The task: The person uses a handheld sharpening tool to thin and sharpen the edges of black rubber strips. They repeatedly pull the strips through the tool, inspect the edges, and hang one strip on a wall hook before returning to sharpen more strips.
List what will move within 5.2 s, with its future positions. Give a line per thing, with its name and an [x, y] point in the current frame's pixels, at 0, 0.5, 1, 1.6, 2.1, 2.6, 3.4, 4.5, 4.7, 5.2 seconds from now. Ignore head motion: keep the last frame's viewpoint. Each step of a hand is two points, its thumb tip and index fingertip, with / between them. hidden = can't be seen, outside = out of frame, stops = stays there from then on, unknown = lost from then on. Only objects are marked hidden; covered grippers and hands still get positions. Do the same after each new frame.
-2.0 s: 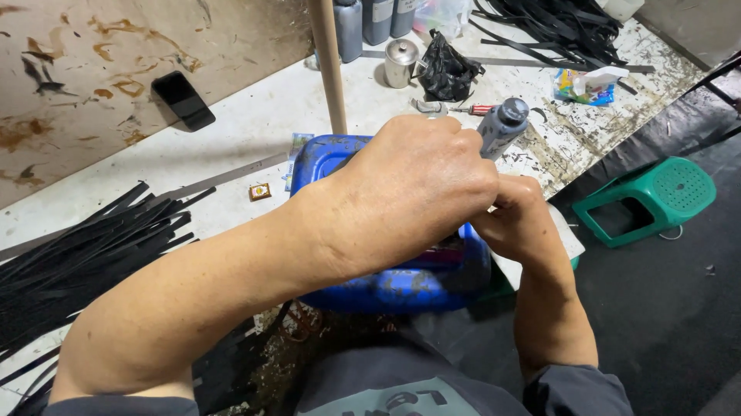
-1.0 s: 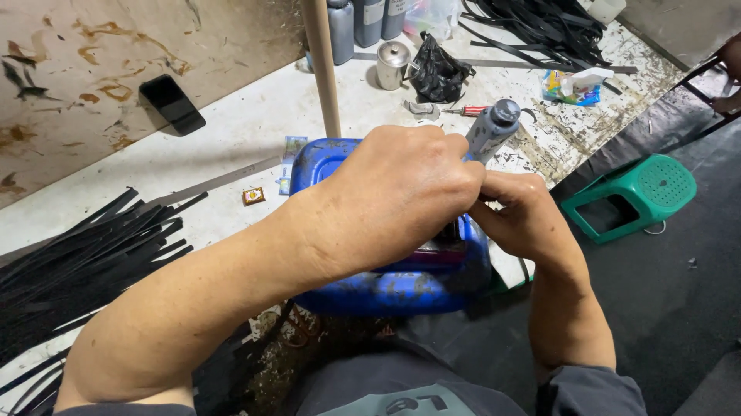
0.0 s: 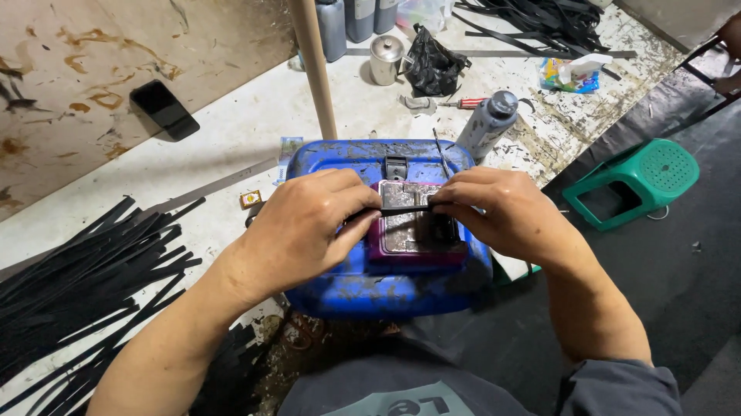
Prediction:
black rubber strip: [403, 210] [411, 212] [445, 210] [311, 214] [313, 214] [314, 213] [318, 216] [447, 216] stops
left hand: [376, 216]/[377, 208] [386, 215]/[386, 211] [418, 213]/[418, 208] [434, 212]/[434, 212] [428, 213]/[428, 218] [428, 209]/[431, 215] [427, 211]/[431, 218] [425, 216]/[432, 219] stops
right hand: [439, 208]/[437, 204] [450, 210]/[449, 209] [479, 213]/[481, 210] [456, 206]/[457, 208] [456, 207]/[455, 209] [474, 210]/[479, 209] [457, 211]/[461, 213] [461, 220]/[464, 213] [467, 217]/[469, 217] [461, 217]/[464, 215]

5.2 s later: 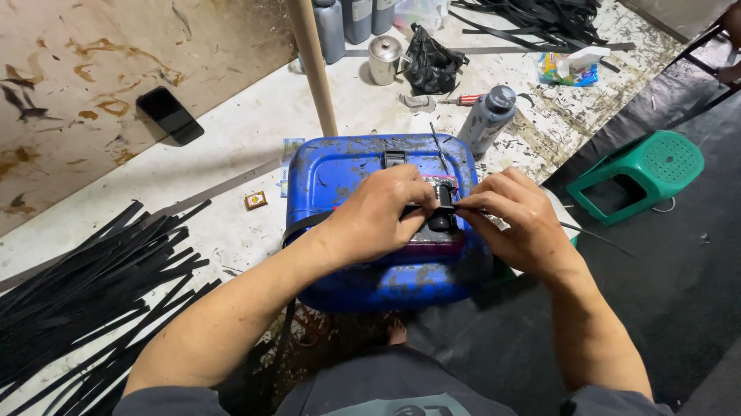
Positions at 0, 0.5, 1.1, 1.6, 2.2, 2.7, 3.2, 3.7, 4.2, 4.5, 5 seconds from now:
right hand: [458, 208]/[461, 206] [460, 211]/[459, 207] [460, 210]/[459, 206] [460, 213]/[458, 210] [454, 210]/[457, 212] [460, 214]/[463, 213] [470, 220]/[475, 216] [482, 216]/[485, 218] [484, 218]/[488, 217] [456, 214]/[460, 210] [472, 221]/[477, 216]

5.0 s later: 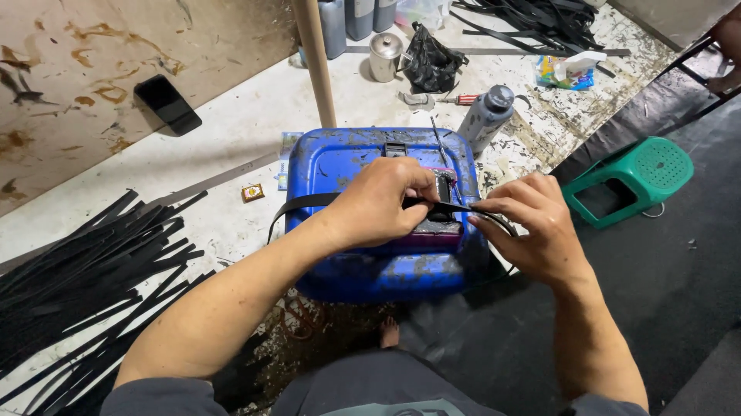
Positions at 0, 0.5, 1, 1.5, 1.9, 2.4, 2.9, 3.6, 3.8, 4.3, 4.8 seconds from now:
right hand: [471, 214]/[477, 208] [480, 214]/[487, 215] [480, 213]/[485, 216] [468, 211]/[475, 211] [454, 207]/[458, 204] [454, 208]/[461, 206] [464, 214]/[470, 208] [452, 206]/[458, 206] [480, 211]/[488, 215] [468, 208]/[474, 207] [462, 206]/[469, 208]

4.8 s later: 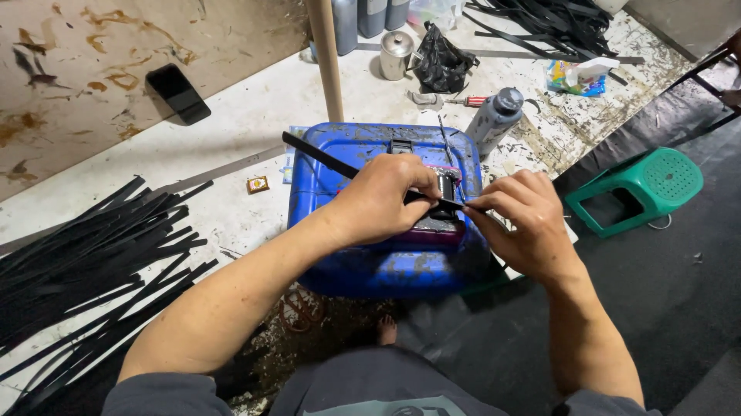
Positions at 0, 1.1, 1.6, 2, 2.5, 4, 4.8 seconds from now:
black rubber strip: [453, 203] [450, 204] [450, 204] [476, 211] [481, 212] [493, 203] [497, 194]
left hand: [430, 202]/[437, 200] [424, 202]/[431, 201] [425, 202]/[432, 202] [426, 202]/[433, 202] [425, 198]/[432, 199] [456, 192]/[473, 194] [459, 192]/[470, 188]
right hand: [465, 206]/[471, 208] [466, 207]/[473, 209] [465, 208]/[468, 210] [458, 205]/[461, 205] [461, 205]/[465, 203] [508, 204]/[519, 209] [509, 192]/[525, 203]

